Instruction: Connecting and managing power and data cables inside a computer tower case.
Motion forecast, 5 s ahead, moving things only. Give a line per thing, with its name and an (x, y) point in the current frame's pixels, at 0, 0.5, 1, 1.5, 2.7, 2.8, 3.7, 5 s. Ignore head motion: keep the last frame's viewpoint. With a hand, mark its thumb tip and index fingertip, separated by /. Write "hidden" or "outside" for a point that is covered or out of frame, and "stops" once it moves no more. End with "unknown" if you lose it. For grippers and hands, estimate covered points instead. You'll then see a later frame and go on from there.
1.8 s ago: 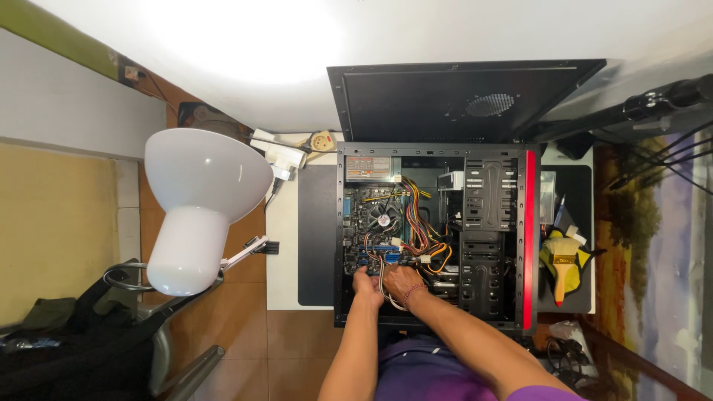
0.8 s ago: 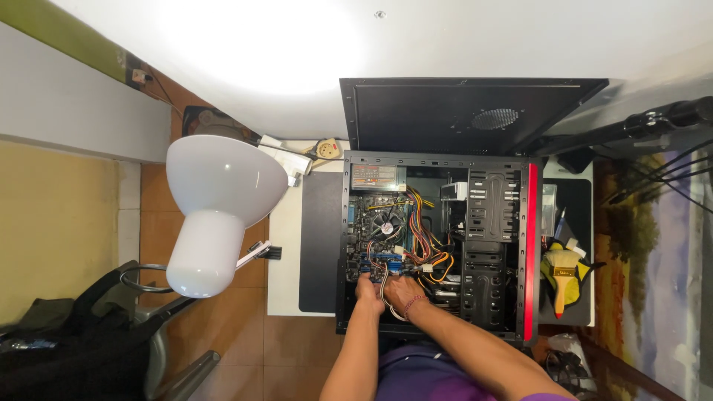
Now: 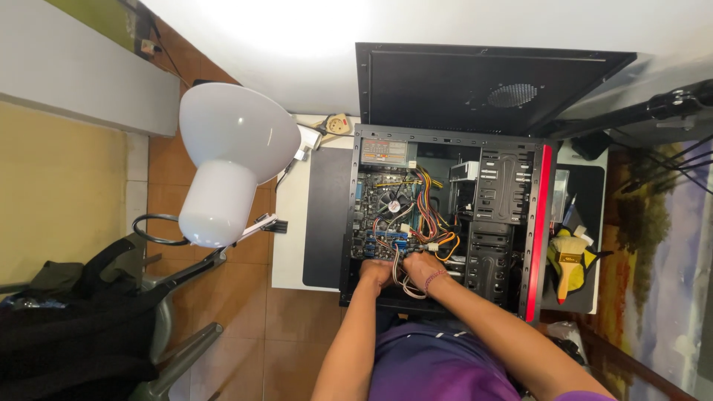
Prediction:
bundle of thin white and coloured wires: (401, 285) (394, 281) (395, 281) (391, 283) (423, 277) (424, 277) (424, 278) (433, 286)
left hand: (394, 266)/(396, 264) (387, 266)/(384, 268) (389, 264)/(386, 267) (389, 268)/(389, 265) (382, 249)/(395, 253) (383, 248)/(394, 253) (386, 248)/(391, 247) (425, 278)/(424, 251)
right hand: (413, 268)/(413, 270) (404, 263)/(401, 265) (400, 267)/(401, 266) (402, 263)/(402, 260) (432, 259)/(431, 256) (435, 256)/(434, 253) (438, 260)/(437, 260) (456, 273)/(450, 264)

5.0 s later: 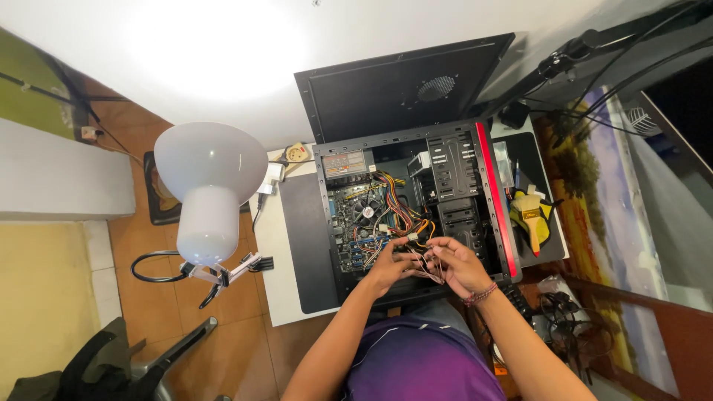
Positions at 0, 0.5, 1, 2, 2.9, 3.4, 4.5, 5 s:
bundle of thin white and coloured wires: (423, 268) (413, 250) (382, 255) (413, 276) (414, 272) (407, 273) (393, 291) (393, 291)
left hand: (414, 264)/(406, 241) (428, 266)/(426, 255) (380, 250)/(383, 245) (390, 259)/(382, 250) (379, 245)/(380, 240) (374, 274)/(370, 277) (415, 237)/(395, 224) (413, 239)/(399, 220)
right hand: (438, 249)/(431, 243) (415, 223)/(408, 217) (412, 267)/(403, 257) (431, 237)/(432, 230) (432, 238)/(433, 230) (432, 230)/(433, 224) (442, 257)/(436, 239) (441, 263)/(435, 238)

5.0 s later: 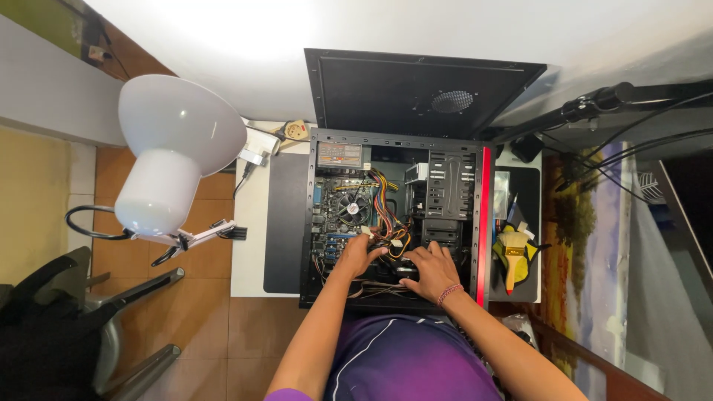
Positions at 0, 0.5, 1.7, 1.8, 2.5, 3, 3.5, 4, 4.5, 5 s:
multicoloured power cable bundle with white connectors: (385, 217) (387, 220) (378, 186) (378, 186) (377, 189) (377, 188) stops
left hand: (386, 251)/(378, 228) (384, 258)/(378, 229) (397, 263)/(380, 236) (397, 262)/(382, 235) (359, 254)/(347, 230) (358, 255)/(346, 228) (358, 255)/(345, 227) (359, 253)/(345, 226) (360, 253)/(345, 224) (353, 256)/(346, 224)
right hand: (404, 284)/(406, 257) (395, 279)/(406, 254) (371, 208)/(372, 204) (373, 217)/(376, 212) (361, 216)/(375, 211) (362, 216)/(374, 210) (357, 216)/(376, 205) (359, 216)/(373, 212) (361, 212)/(375, 208) (360, 212)/(369, 220)

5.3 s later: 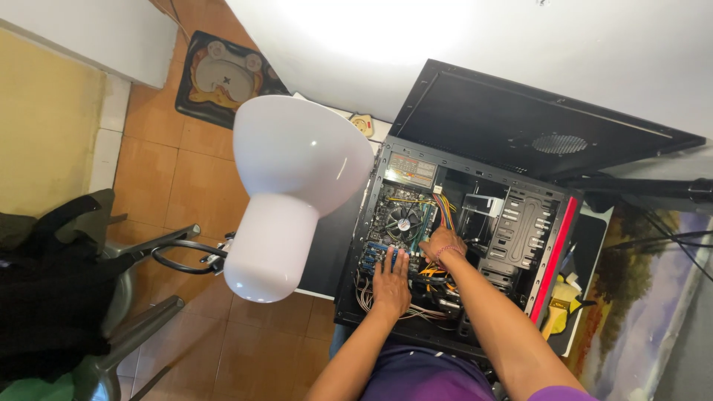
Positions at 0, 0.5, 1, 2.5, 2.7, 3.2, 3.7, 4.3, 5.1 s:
multicoloured power cable bundle with white connectors: (446, 218) (444, 215) (444, 216) (447, 219) (448, 220) (449, 219) (448, 219) (447, 219) (464, 245)
left hand: (404, 286)/(404, 253) (413, 286)/(404, 253) (413, 284)/(403, 253) (416, 285)/(405, 253) (417, 284)/(405, 253) (417, 282)/(406, 252) (417, 281)/(406, 251) (418, 282)/(402, 248) (444, 302)/(441, 258)
right hand: (420, 244)/(431, 252) (425, 238)/(430, 246) (423, 245)/(437, 241) (425, 247)/(436, 246) (421, 248)/(434, 248) (423, 246)/(434, 247) (422, 246)/(432, 246) (425, 241)/(434, 246) (479, 275)/(469, 261)

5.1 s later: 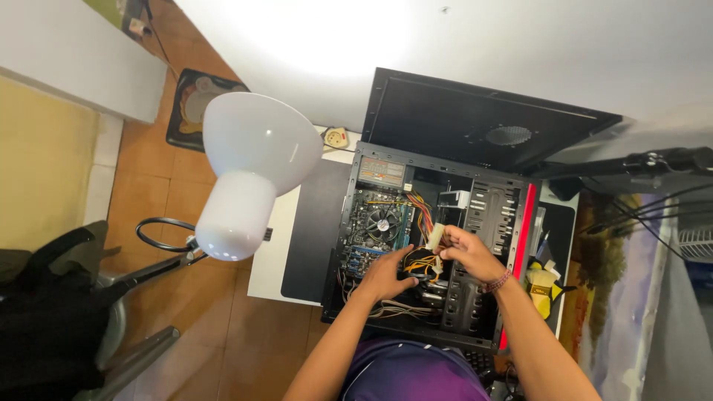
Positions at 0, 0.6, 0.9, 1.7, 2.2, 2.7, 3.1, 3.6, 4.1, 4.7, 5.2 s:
multicoloured power cable bundle with white connectors: (427, 227) (426, 237) (424, 238) (413, 235) (412, 237) (412, 239) (411, 239) (404, 240) (410, 237) (411, 233) (408, 228)
left hand: (415, 284)/(410, 244) (451, 281)/(432, 262) (430, 263)/(423, 260) (416, 272)/(408, 253) (406, 271)/(397, 250) (406, 271)/(397, 249) (401, 282)/(402, 253) (395, 267)/(388, 256) (389, 273)/(393, 252) (383, 269)/(388, 254) (386, 268)/(384, 251)
right hand: (442, 253)/(432, 242) (448, 259)/(433, 235) (507, 264)/(501, 251) (513, 292)/(507, 282) (464, 301)/(461, 281) (430, 282)/(427, 277) (409, 275)/(406, 272) (448, 270)/(441, 266) (419, 275)/(419, 256) (396, 290)/(394, 287) (403, 280)/(390, 281)

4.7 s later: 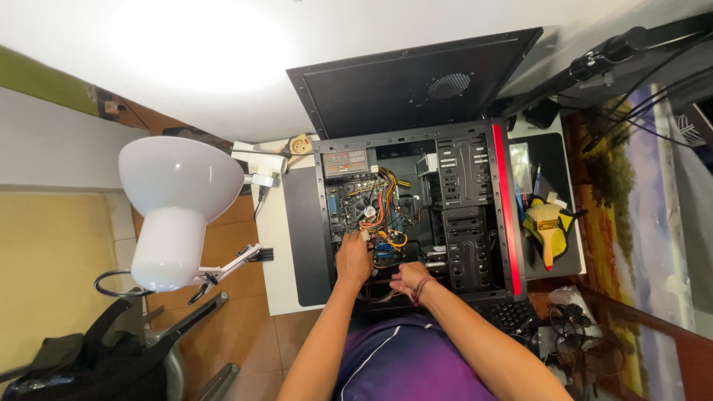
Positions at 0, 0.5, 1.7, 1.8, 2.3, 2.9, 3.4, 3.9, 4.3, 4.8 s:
right hand: (399, 268)/(398, 265) (405, 256)/(394, 261) (403, 251)/(406, 266) (404, 253)/(407, 268) (406, 250)/(409, 265) (430, 263)/(432, 278) (429, 270)/(431, 283) (430, 279)/(431, 292) (427, 282)/(428, 294) (428, 285)/(428, 296)

